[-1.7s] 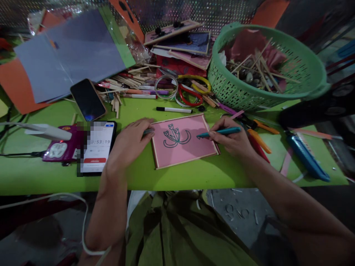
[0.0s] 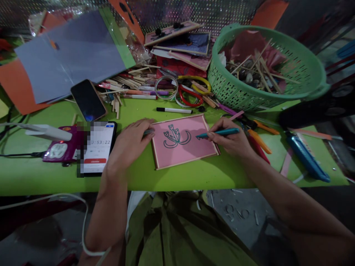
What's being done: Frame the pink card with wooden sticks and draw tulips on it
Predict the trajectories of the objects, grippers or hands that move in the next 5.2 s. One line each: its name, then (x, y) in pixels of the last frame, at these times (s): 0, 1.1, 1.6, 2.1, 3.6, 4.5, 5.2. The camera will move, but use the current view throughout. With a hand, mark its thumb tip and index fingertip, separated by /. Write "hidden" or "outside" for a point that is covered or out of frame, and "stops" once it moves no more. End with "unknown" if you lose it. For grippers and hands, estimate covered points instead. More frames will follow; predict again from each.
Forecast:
teal marker pen: (218, 133) (216, 131) (218, 130) (221, 131) (224, 131) (225, 131) (225, 134)
right hand: (204, 135)/(211, 134) (204, 133)/(210, 133) (204, 130)/(211, 132) (207, 130)/(214, 132) (212, 130)/(219, 132) (210, 129)/(219, 131) (208, 134)/(217, 134)

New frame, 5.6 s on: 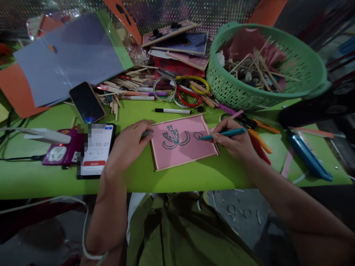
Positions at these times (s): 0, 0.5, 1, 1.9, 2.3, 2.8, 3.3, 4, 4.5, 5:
stack of stick-framed pink and purple cards: (175, 37) (175, 37) (175, 37) (175, 37) (175, 37) (175, 37) (170, 32) (172, 24) (166, 31) (161, 30)
left hand: (152, 134)/(155, 132) (152, 134)/(155, 131) (151, 134)/(155, 130) (149, 135)/(153, 130) (146, 133)/(151, 129) (154, 96)/(165, 96) (180, 48)/(183, 48) (167, 16)/(169, 22) (168, 25)/(171, 31) (170, 34)/(172, 38)
right hand: (207, 134)/(215, 136) (206, 134)/(215, 134) (208, 134)/(216, 135) (207, 135)/(214, 136) (205, 134)/(210, 138) (211, 132)/(213, 136) (219, 128)/(215, 135) (219, 126)/(216, 137) (217, 128)/(217, 138) (216, 128)/(217, 135)

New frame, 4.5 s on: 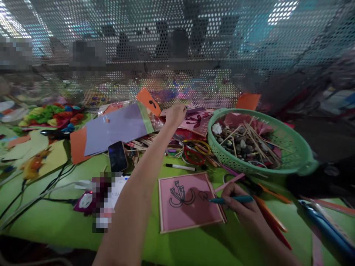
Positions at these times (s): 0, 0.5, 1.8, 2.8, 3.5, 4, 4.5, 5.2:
teal marker pen: (230, 199) (230, 198) (244, 196) (236, 191) (236, 187) (237, 189) (234, 190) (228, 191)
stack of stick-framed pink and purple cards: (181, 112) (178, 113) (186, 120) stops
left hand: (183, 111)/(185, 111) (184, 114)/(186, 115) (177, 170)/(178, 169) (173, 176)/(175, 175) (172, 175)/(175, 175) stops
right hand: (223, 195)/(225, 202) (223, 192)/(226, 198) (233, 190)/(240, 192) (225, 189)/(229, 187) (226, 185)/(230, 184) (227, 186)/(231, 186) (223, 187)/(227, 186) (215, 191)/(223, 188)

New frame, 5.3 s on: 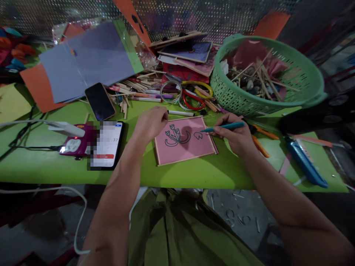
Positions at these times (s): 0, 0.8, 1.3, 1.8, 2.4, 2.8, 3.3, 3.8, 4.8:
teal marker pen: (223, 127) (221, 130) (219, 130) (217, 131) (216, 131) (218, 130) (219, 130) (217, 131) (221, 130)
right hand: (209, 128)/(217, 127) (207, 131)/(213, 130) (204, 131)/(210, 131) (203, 132)/(209, 132) (203, 132)/(208, 132) (204, 131)/(210, 132) (205, 130)/(212, 131) (203, 132)/(209, 133) (206, 130)/(214, 132)

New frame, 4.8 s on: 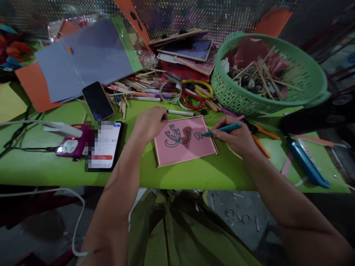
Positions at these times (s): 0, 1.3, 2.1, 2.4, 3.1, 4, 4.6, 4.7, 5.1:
right hand: (206, 131)/(215, 132) (204, 134)/(210, 134) (206, 131)/(215, 133) (206, 131)/(214, 134) (206, 133)/(215, 133) (207, 133)/(216, 133) (213, 127)/(221, 129) (211, 130)/(219, 130) (206, 134)/(213, 133)

